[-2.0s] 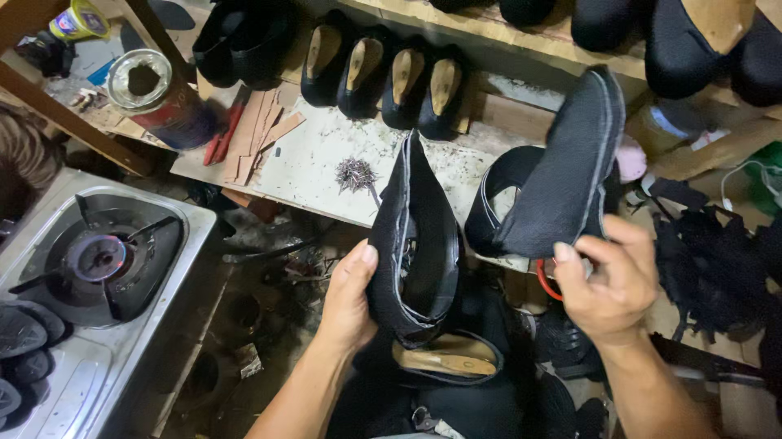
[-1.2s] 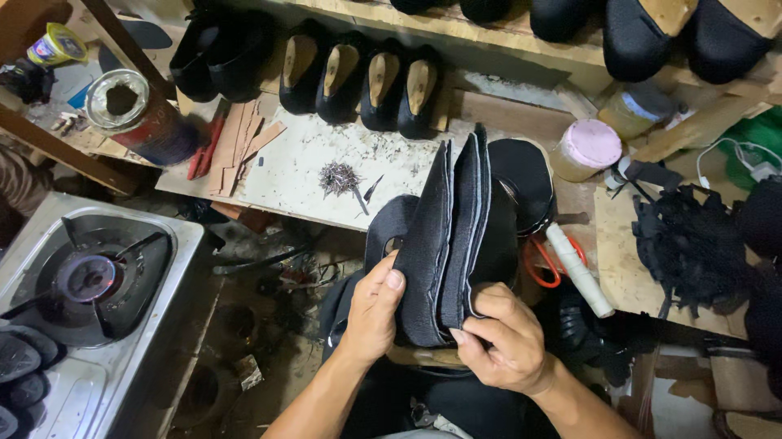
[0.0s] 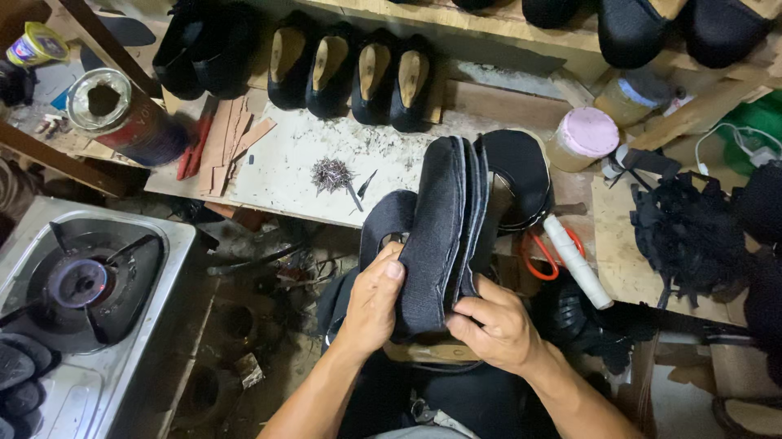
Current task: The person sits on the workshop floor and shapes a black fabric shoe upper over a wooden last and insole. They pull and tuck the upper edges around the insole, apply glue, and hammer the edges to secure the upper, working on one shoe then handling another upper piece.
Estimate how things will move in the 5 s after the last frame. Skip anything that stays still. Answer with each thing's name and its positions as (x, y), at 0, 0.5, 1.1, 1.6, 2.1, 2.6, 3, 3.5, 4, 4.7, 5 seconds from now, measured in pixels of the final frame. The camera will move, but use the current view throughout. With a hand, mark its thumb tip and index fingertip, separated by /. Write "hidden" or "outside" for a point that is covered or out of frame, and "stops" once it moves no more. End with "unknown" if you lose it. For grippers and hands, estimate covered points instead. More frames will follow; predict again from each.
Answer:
stack of black fabric shoe uppers: (445, 238) (452, 222) (446, 241) (435, 251) (640, 301) outside outside outside stops
black fabric shoe upper: (384, 226) (384, 226) (384, 226) (384, 226) (405, 248) (412, 244) (395, 252) (405, 262) (365, 265) hidden hidden
black fabric shoe upper: (516, 178) (516, 178) (516, 178) (516, 178) (516, 178) (516, 178) (516, 178) (516, 178) (516, 178) (516, 178) (501, 186)
left hand: (397, 260)/(427, 259) (409, 284)/(420, 275) (397, 263)/(418, 247) (388, 262)/(406, 240) (384, 246)/(395, 229) (421, 261)/(432, 252) (367, 282)/(378, 273) (386, 358)/(381, 312) (361, 359)/(355, 339) (25, 287)/(12, 274) (80, 317)/(61, 283)
right hand: (448, 319)/(448, 310) (467, 299)/(472, 295) (457, 321)/(463, 310) (439, 338)/(463, 267) (566, 394)/(611, 343) outside outside (577, 353)/(581, 321) (469, 378)/(463, 349) (482, 256)/(485, 232) (467, 212)/(476, 196)

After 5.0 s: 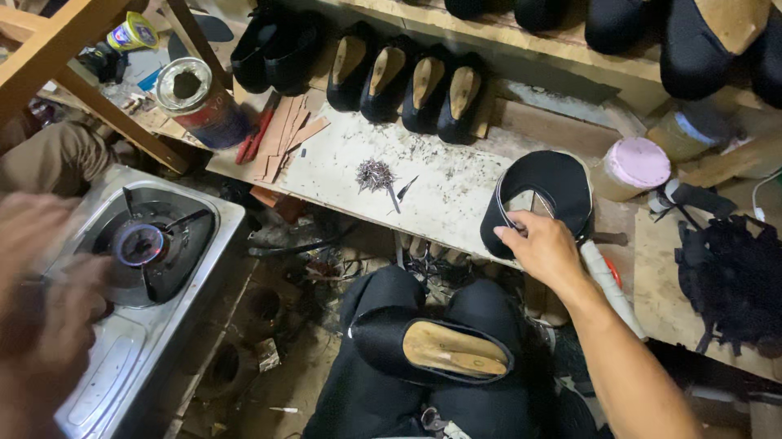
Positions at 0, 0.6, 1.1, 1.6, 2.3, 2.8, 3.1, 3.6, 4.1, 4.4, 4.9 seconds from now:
black fabric shoe upper: (540, 205) (491, 225) (284, 70) hidden hidden hidden hidden hidden hidden hidden hidden
black fabric shoe upper: (544, 211) (545, 207) (539, 193) (530, 179) stops
wooden last with black upper: (434, 346) (434, 346) (434, 346) (434, 346) (436, 350) (424, 348) (422, 347) (424, 352) (419, 360) (418, 368) (434, 367)
left hand: (147, 268)/(137, 235) (445, 290)/(446, 273) (277, 201)/(271, 187) unknown
right hand: (501, 227)/(511, 214) (489, 302)/(498, 302) (544, 228)/(547, 215) (526, 210)/(522, 197) (498, 396)/(501, 347) (491, 388)/(497, 352) (486, 387)/(495, 355) (488, 384)/(493, 348) (483, 398)/(483, 367) (483, 428)/(486, 385) (518, 408)/(504, 376)

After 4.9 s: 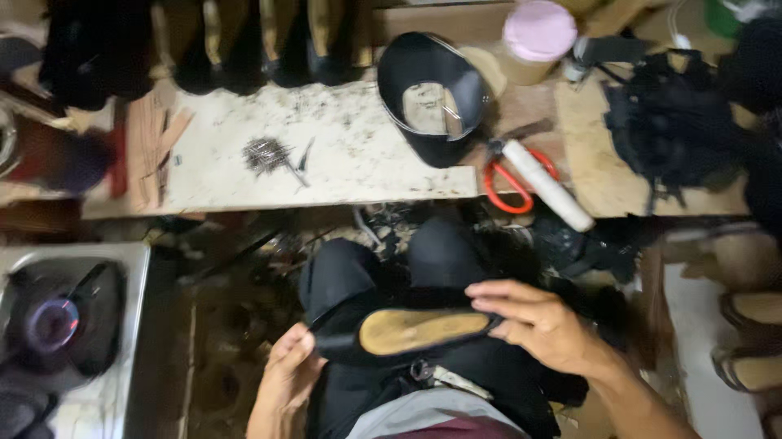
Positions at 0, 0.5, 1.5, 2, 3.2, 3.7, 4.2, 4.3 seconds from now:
wooden last with black upper: (403, 327) (413, 292) (390, 343) (377, 334) (402, 350) (405, 355) (394, 370) (395, 369)
pincers with white-wrapped handles: (450, 379) (450, 379) (450, 379) (465, 346) (438, 325) (434, 345) (429, 345) (419, 344)
left hand: (312, 330)/(312, 331) (350, 331)/(354, 332) (384, 302)/(385, 282) (368, 279)/(375, 273) (418, 318)/(420, 276) (409, 310)/(421, 283) (389, 317)/(398, 286) (390, 327)/(400, 285)
right hand: (497, 330)/(475, 306) (400, 349)/(399, 327) (414, 318)/(422, 302) (478, 349)/(477, 323) (450, 327)/(456, 328) (453, 343)/(465, 349) (445, 340)/(452, 350) (431, 333)/(444, 340)

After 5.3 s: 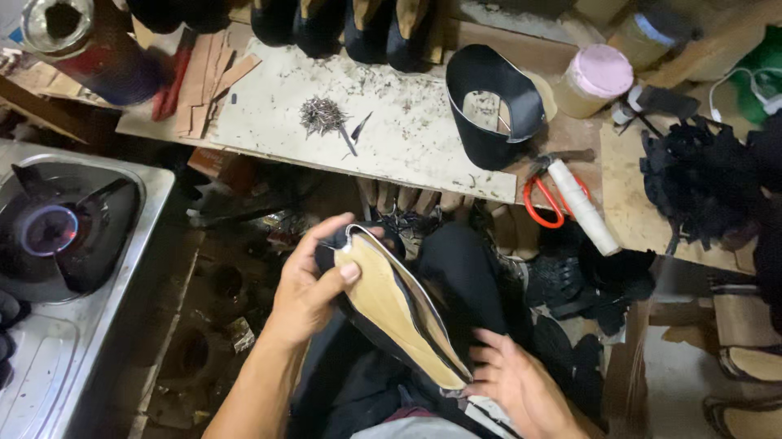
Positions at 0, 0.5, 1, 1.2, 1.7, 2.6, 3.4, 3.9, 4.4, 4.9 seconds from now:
wooden last with black upper: (393, 307) (406, 293) (404, 297) (403, 307) (393, 331) (411, 373) (420, 382) (415, 301) (410, 279) (400, 284)
pincers with white-wrapped handles: (486, 417) (486, 417) (486, 417) (486, 417) (486, 417) (486, 417) (486, 417) (468, 396) (504, 333) (491, 277)
left hand: (355, 271)/(352, 222) (354, 267)/(375, 259) (359, 268)/(392, 270) (364, 274)/(395, 278) (361, 291)/(387, 294) (371, 358)/(373, 354) (366, 363)/(438, 364) (398, 340)/(391, 291) (445, 309)/(441, 270) (444, 305)/(437, 277)
right hand: (505, 348)/(474, 340) (439, 342)/(463, 296) (438, 376)/(432, 320) (438, 374)/(417, 357) (449, 411)/(442, 358) (467, 365)/(472, 358) (474, 367)/(466, 362) (464, 397)/(472, 369) (490, 359)/(482, 343) (471, 289)/(469, 292)

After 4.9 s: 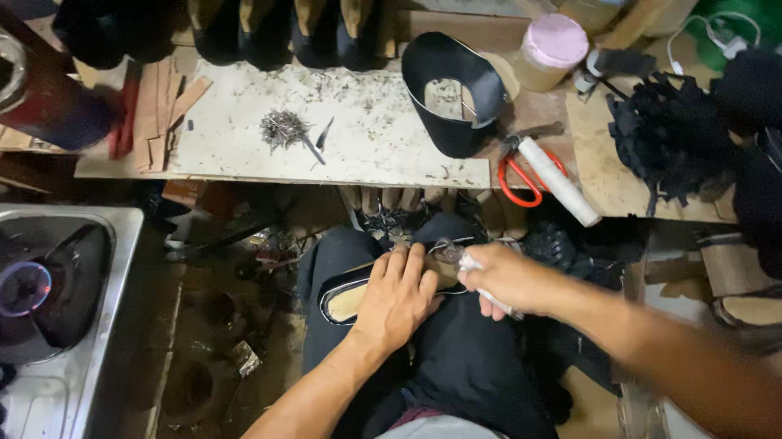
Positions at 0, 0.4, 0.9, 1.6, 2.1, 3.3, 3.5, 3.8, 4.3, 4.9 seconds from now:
wooden last with black upper: (391, 285) (402, 278) (401, 279) (387, 291) (403, 255) (404, 269) (405, 267) (406, 267) (411, 271) (397, 300)
pincers with white-wrapped handles: (470, 268) (470, 278) (512, 265) (498, 289) (440, 326) (392, 322) (389, 327) (399, 328) (409, 364) (405, 409)
left hand: (437, 300)/(426, 272) (442, 299)/(435, 275) (439, 303)/(430, 280) (454, 296)/(448, 256) (355, 279)/(339, 258) (366, 309)/(364, 279) (371, 296)/(367, 273) (364, 309)/(360, 271) (371, 346)/(372, 293) (338, 354)/(352, 301)
right hand: (462, 279)/(461, 282) (473, 293)/(479, 284) (487, 269)/(481, 268) (486, 296)/(483, 310) (435, 335)/(423, 326) (406, 331)/(413, 325) (405, 334)/(409, 326) (407, 340)/(415, 343) (413, 363)/(402, 361) (440, 401)/(404, 375)

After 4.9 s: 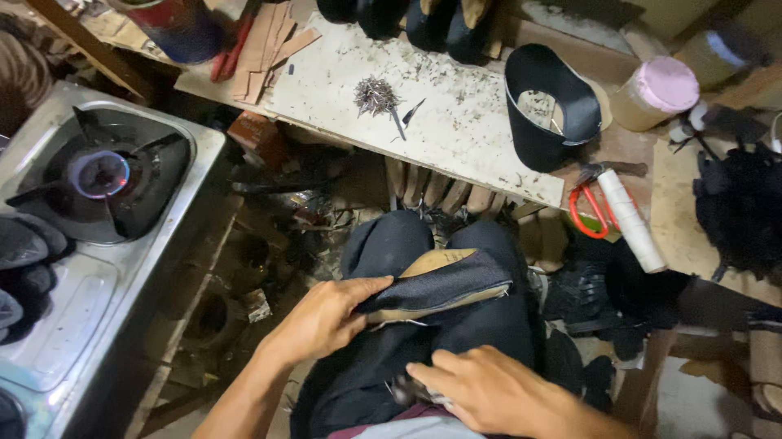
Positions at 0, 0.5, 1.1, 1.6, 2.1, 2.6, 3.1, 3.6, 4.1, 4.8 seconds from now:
wooden last with black upper: (434, 289) (413, 334) (453, 320) (471, 333) (473, 335) (471, 336) (474, 338) (474, 340) stops
pincers with white-wrapped handles: (418, 393) (429, 147) (499, 297) (497, 295) (525, 323) (508, 313) (513, 311) (515, 315) (519, 318) (527, 332)
left hand: (363, 323)/(391, 278) (405, 302)/(403, 273) (462, 293)/(452, 252) (484, 310)/(486, 261) (484, 299)/(481, 263) (484, 292)/(488, 264) (488, 296)/(493, 268) (495, 294)/(501, 271) (497, 295)/(508, 272) (499, 311)/(509, 284)
right hand: (447, 398)/(418, 363) (441, 168)/(440, 166) (495, 300)/(486, 293) (533, 318)/(514, 278) (526, 336)/(507, 301) (530, 337)/(512, 290) (539, 337)/(520, 290) (538, 345)/(524, 298) (538, 348)/(530, 303) (528, 351)/(527, 324)

